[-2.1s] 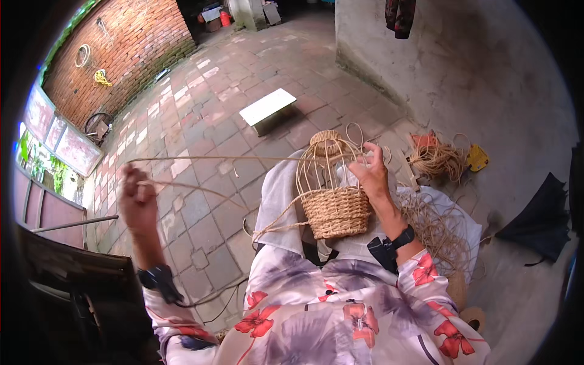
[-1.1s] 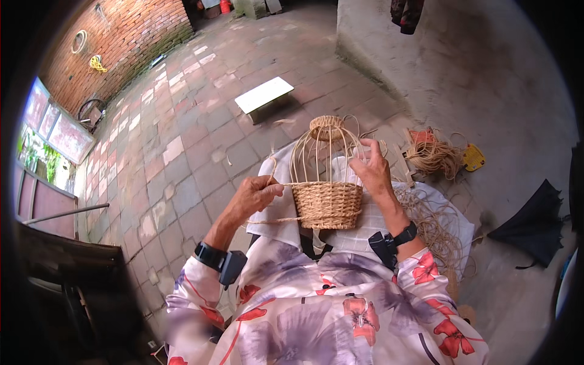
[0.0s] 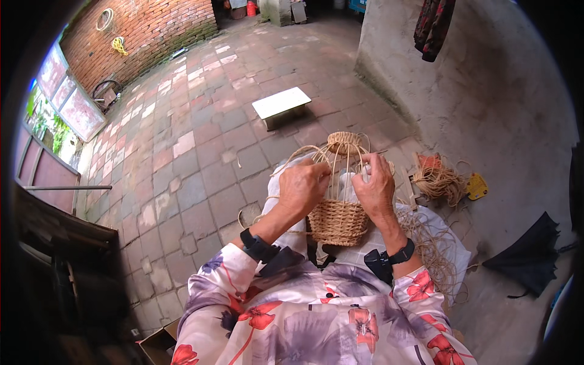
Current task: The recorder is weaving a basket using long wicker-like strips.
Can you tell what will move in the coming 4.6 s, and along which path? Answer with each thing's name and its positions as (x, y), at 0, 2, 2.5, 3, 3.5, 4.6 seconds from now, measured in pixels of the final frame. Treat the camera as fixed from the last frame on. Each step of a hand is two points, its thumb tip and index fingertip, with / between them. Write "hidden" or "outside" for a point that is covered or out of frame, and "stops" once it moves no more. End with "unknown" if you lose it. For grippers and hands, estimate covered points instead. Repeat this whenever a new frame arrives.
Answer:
long twisted wicker strip: (306, 150) (299, 182) (212, 178) (305, 190) (209, 191) (266, 177)
left hand: (325, 178)/(325, 169) (288, 174)/(287, 162) (153, 166)/(150, 149) (309, 204)/(300, 204) (151, 193)/(151, 192) (300, 186)/(300, 183)
right hand: (360, 176)/(365, 160) (348, 183)/(363, 152) (358, 184)/(369, 158) (353, 182)/(365, 156) (351, 182)/(364, 157) (353, 187)/(371, 171)

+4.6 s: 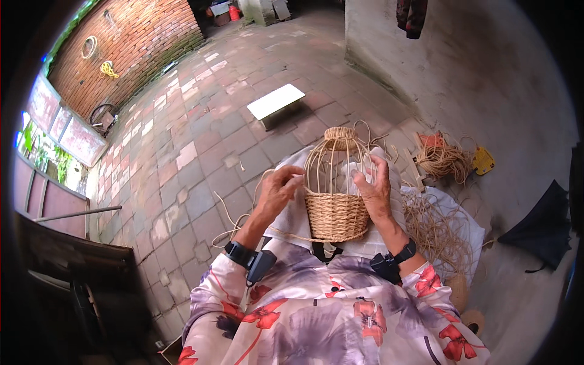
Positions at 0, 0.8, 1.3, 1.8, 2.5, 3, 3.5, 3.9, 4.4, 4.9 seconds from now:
partly woven wicker basket: (337, 193) (337, 195) (339, 191) (337, 193) (336, 194) (336, 193) (335, 194) (334, 194) (348, 154) (370, 150)
long twisted wicker strip: (266, 174) (287, 149) (287, 149) (307, 140) (238, 185) (308, 164) (234, 234) (309, 168) (285, 191) (285, 191)
long twisted wicker strip: (292, 235) (292, 235) (292, 235) (292, 235) (292, 235) (292, 235) (292, 235) (292, 235) (292, 235) (311, 211)
left hand: (300, 179)/(300, 176) (294, 191)/(293, 185) (294, 165)/(301, 167) (318, 168)/(324, 158) (189, 192)/(196, 184) (307, 174)/(304, 168) (172, 232)/(164, 229) (298, 180)/(299, 174) (246, 172)/(248, 164) (335, 215)/(345, 217)
right hand: (353, 174)/(371, 156) (363, 174)/(369, 157) (368, 174)/(371, 158) (376, 172)/(388, 152) (356, 172)/(367, 141) (353, 171)/(366, 142) (350, 170)/(365, 143) (337, 165)/(354, 133) (365, 147)/(384, 115) (408, 136)/(428, 117)

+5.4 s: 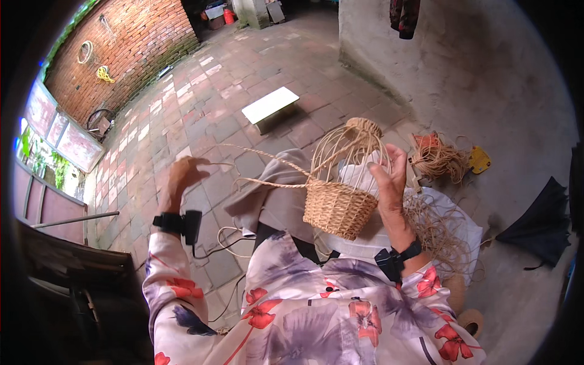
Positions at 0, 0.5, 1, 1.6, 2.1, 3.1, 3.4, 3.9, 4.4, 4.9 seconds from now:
partly woven wicker basket: (343, 187) (336, 198) (333, 201) stops
long twisted wicker strip: (251, 151) (291, 191) (295, 195) (301, 224) (296, 151) (298, 182) (301, 180) (311, 187) (321, 176) (311, 185)
long twisted wicker strip: (260, 182) (261, 187) (261, 194) stops
left hand: (205, 177)/(207, 162) (292, 161)/(289, 162) (294, 196)/(292, 189) (294, 209)/(298, 217) (323, 170)/(321, 172) (289, 192)/(289, 198) (295, 190)/(301, 195) (301, 199)/(297, 200) (322, 181)/(321, 176) (295, 197)/(292, 185)
right hand: (373, 165)/(386, 147) (355, 181)/(368, 157) (354, 180)/(365, 160) (351, 180)/(362, 161) (351, 181)/(362, 164) (354, 186)/(358, 166) (360, 177)/(364, 165) (351, 174)/(357, 156) stops

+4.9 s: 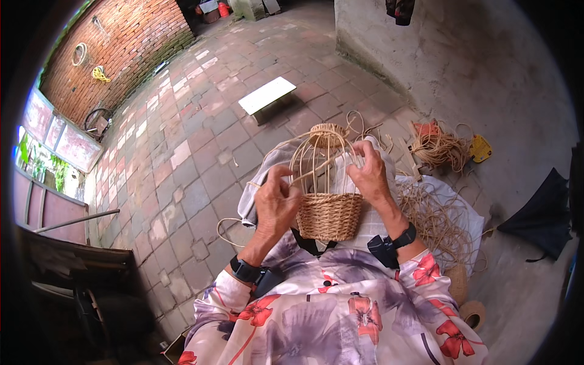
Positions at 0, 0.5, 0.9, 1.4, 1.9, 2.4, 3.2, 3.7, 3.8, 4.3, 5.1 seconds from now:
long twisted wicker strip: (306, 174) (260, 190) (296, 149) (293, 186) (267, 164) (247, 169) (199, 191) (213, 228) (213, 228) (248, 217) (286, 187)
long twisted wicker strip: (254, 184) (254, 184) (254, 184) (254, 184) (254, 184) (254, 184) (254, 184) (282, 196) (256, 183) (254, 227) (224, 224)
left hand: (291, 187)/(288, 174) (242, 168)/(247, 172) (301, 174)/(303, 170) (271, 173)/(275, 156) (250, 169)/(250, 158) (211, 187)/(208, 187) (167, 216)/(168, 213) (272, 197)/(271, 190) (290, 203)/(290, 195) (205, 256)/(203, 247) (273, 179)/(283, 182)
right hand: (351, 165)/(355, 148) (355, 167)/(359, 151) (353, 165)/(363, 151) (348, 170)/(358, 145) (351, 171)/(357, 143) (350, 172)/(358, 144) (348, 169)/(358, 144) (333, 161)/(337, 147) (326, 159)/(331, 143) (357, 153)/(357, 140) (346, 160)/(344, 149)

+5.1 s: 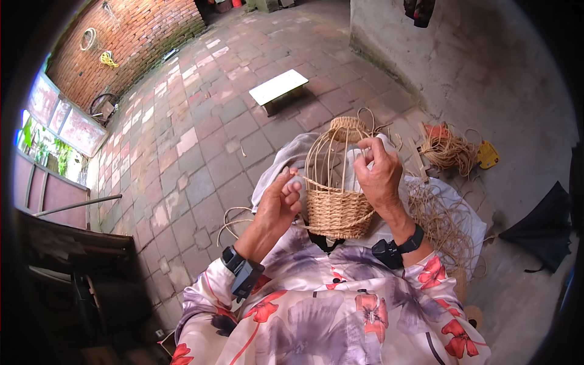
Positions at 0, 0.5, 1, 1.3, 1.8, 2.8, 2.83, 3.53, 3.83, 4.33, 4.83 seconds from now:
long twisted wicker strip: (306, 180) (297, 142) (294, 171) (309, 161) (327, 157) (342, 155) (341, 156) (307, 167) (280, 168) (257, 187) (322, 148)
left hand: (288, 171)/(298, 174) (320, 162)/(318, 150) (283, 178)/(286, 180) (305, 169)/(309, 166) (324, 168)/(330, 160) (309, 176)/(314, 157) (305, 178)/(310, 159) (284, 171)/(288, 162) (258, 168)/(256, 166) (268, 161)/(270, 165) (318, 164)/(321, 151)
right hand: (363, 157)/(363, 146) (364, 157)/(367, 147) (368, 158)/(370, 150) (368, 158)/(370, 150) (373, 148)/(377, 132) (357, 167)/(365, 157) (356, 166)/(363, 154) (362, 169)/(365, 151) (360, 168)/(366, 152) (335, 156)/(334, 145) (363, 162)/(361, 157)

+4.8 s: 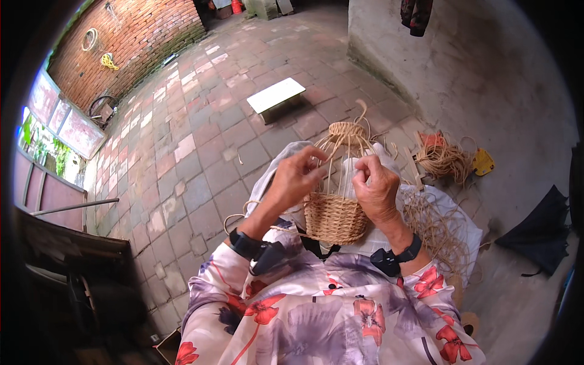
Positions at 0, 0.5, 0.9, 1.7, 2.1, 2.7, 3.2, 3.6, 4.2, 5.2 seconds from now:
long twisted wicker strip: (328, 157) (315, 174) (335, 166) (264, 198) (262, 193) (274, 189) (291, 143) (299, 142) (285, 157) (244, 201)
left hand: (321, 173)/(323, 160) (310, 180)/(310, 172) (321, 180)/(330, 167) (251, 175)/(250, 166) (238, 191)/(238, 201) (287, 193)/(296, 201) (317, 173)/(318, 160) (310, 183)/(308, 164) (272, 173)/(280, 175) (207, 200)/(206, 191)
right hand: (364, 171)/(362, 166) (370, 173)/(370, 169) (360, 178)/(375, 155) (358, 177)/(372, 149) (355, 178)/(368, 149) (361, 179)/(374, 149) (361, 180)/(372, 150) (357, 168)/(370, 145) (353, 176)/(362, 147) (360, 179)/(366, 151)

